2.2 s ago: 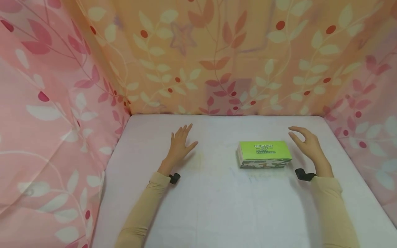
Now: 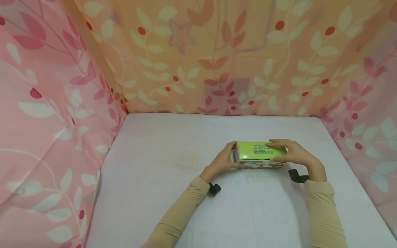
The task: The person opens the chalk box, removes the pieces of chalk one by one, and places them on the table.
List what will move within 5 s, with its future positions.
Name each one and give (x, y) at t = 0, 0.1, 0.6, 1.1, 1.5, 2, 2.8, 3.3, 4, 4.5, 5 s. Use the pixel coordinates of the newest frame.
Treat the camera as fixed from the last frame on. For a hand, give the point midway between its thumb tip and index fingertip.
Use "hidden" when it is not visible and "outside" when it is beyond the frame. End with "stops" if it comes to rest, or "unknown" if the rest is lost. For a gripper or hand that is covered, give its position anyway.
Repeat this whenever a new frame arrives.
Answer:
left hand: (240, 154) (240, 154) (240, 154) (241, 154) (240, 154) (240, 153) (241, 153) (245, 145) (245, 148) (238, 149) (237, 156)
right hand: (269, 154) (269, 154) (270, 152) (272, 143) (275, 132) (279, 127) (278, 135) (287, 137) (278, 145) (295, 146) (301, 152)

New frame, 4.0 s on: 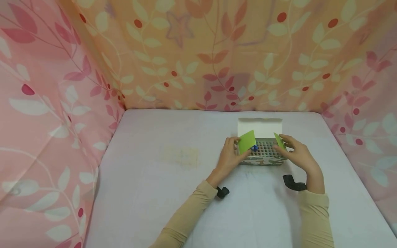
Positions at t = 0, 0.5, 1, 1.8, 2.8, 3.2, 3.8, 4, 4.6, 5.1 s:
blue chalk stick: hidden hidden hidden hidden hidden hidden (257, 141) (257, 140) (254, 137) (246, 133)
left hand: (245, 145) (238, 146) (237, 153) (234, 151) (249, 142) (256, 142) (257, 143) (257, 142) (255, 132) (244, 128)
right hand: (279, 142) (296, 143) (301, 149) unknown

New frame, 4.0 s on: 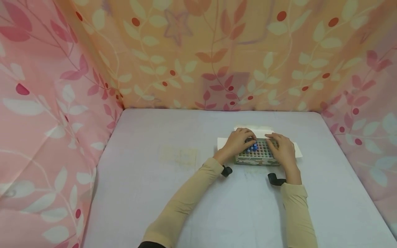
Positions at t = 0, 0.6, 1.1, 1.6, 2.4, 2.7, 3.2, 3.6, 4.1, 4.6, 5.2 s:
blue chalk stick: (256, 141) (253, 137) (245, 133) (226, 138) (199, 156) stops
left hand: (256, 142) (254, 132) (243, 128) (223, 128) (198, 145) (197, 148) (198, 149) (198, 150) (204, 145) (220, 137) (247, 148)

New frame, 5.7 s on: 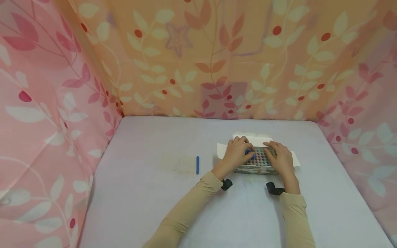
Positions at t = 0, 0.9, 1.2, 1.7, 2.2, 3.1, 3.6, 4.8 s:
light blue chalk stick: hidden hidden hidden (255, 149) (253, 148) (229, 145) (212, 147) (193, 165)
left hand: (254, 154) (255, 154) (254, 154) (256, 148) (254, 145) (228, 141) (209, 140) (192, 157)

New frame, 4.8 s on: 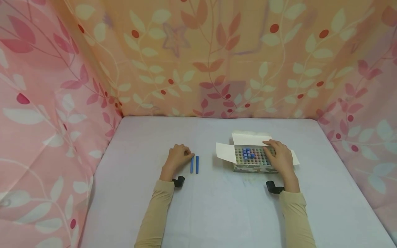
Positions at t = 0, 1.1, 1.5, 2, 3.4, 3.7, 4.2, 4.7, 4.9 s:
left hand: (191, 157) (194, 154) (201, 150) (216, 143) (253, 157) stops

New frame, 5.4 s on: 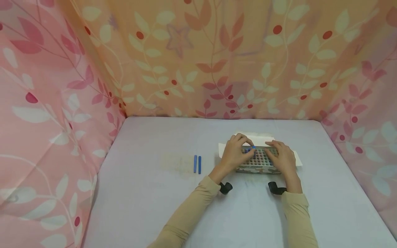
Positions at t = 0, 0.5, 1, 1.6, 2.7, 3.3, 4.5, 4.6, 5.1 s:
blue chalk stick: (252, 149) (240, 147) (218, 147) (196, 154) (191, 163) stops
left hand: (253, 149) (239, 145) (216, 144) (194, 148) (190, 156) (189, 155) (207, 144) (211, 144) (236, 149)

